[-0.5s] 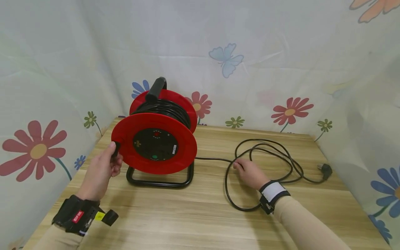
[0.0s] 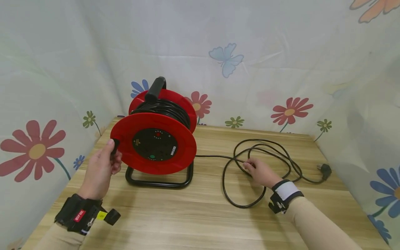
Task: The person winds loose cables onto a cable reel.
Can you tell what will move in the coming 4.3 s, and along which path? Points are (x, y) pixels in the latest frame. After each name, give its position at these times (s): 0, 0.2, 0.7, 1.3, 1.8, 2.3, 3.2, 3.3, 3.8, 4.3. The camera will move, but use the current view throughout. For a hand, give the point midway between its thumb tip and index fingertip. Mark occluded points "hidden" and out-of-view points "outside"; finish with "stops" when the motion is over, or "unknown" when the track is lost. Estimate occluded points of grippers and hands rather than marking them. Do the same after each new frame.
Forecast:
black power cable with plug: (260, 165) (264, 166) (274, 168) (272, 169) (271, 168) (268, 168) (263, 167) (263, 167) (261, 167) (259, 168)
left hand: (123, 147) (123, 146) (122, 146) (124, 142) (130, 136) (138, 133) (154, 131) (157, 131) (164, 133) (171, 135)
right hand: (247, 166) (261, 165) (293, 165) (286, 163) (278, 163) (269, 164) (259, 165) (257, 165) (253, 166) (250, 167)

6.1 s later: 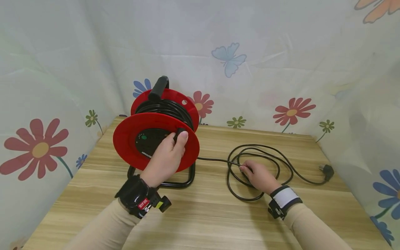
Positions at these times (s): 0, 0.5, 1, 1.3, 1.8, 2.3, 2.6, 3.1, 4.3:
black power cable with plug: (259, 167) (257, 168) (259, 169) (262, 172) (275, 182) (279, 190) (278, 191) (274, 192) (257, 196)
left hand: (190, 142) (195, 146) (195, 147) (195, 147) (196, 149) (200, 158) (200, 163) (199, 168) (179, 181)
right hand: (242, 168) (243, 169) (256, 166) (274, 166) (297, 167) (290, 165) (284, 167) (276, 166) (251, 163)

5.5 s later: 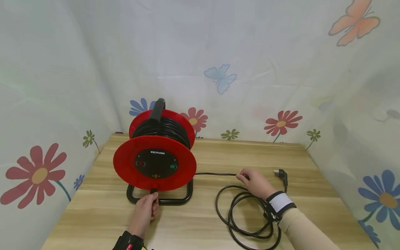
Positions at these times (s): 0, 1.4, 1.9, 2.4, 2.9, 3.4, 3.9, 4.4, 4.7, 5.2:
black power cable with plug: (249, 208) (247, 208) (249, 211) (248, 211) (248, 211) (266, 207) (273, 207) (269, 207) (267, 207) (260, 207)
left hand: (162, 195) (137, 185) (131, 180) (128, 178) (126, 176) (125, 174) (124, 172) (124, 169) (124, 167) (127, 161)
right hand: (240, 176) (245, 177) (245, 180) (242, 179) (245, 180) (266, 180) (274, 179) (269, 180) (266, 180) (258, 179)

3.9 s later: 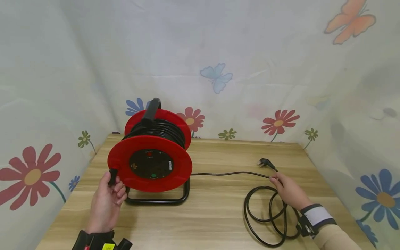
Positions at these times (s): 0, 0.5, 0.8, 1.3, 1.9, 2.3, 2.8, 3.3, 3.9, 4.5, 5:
black power cable with plug: (270, 207) (266, 207) (264, 207) (258, 207) (251, 207) (248, 207) (244, 206) (241, 207) (237, 206) stops
left hand: (119, 173) (119, 169) (119, 167) (121, 161) (127, 156) (130, 155) (136, 154) (141, 153) (150, 153) (154, 154) (158, 154)
right hand: (271, 178) (266, 180) (263, 180) (255, 179) (248, 179) (244, 179) (239, 180) (236, 181) (231, 182) stops

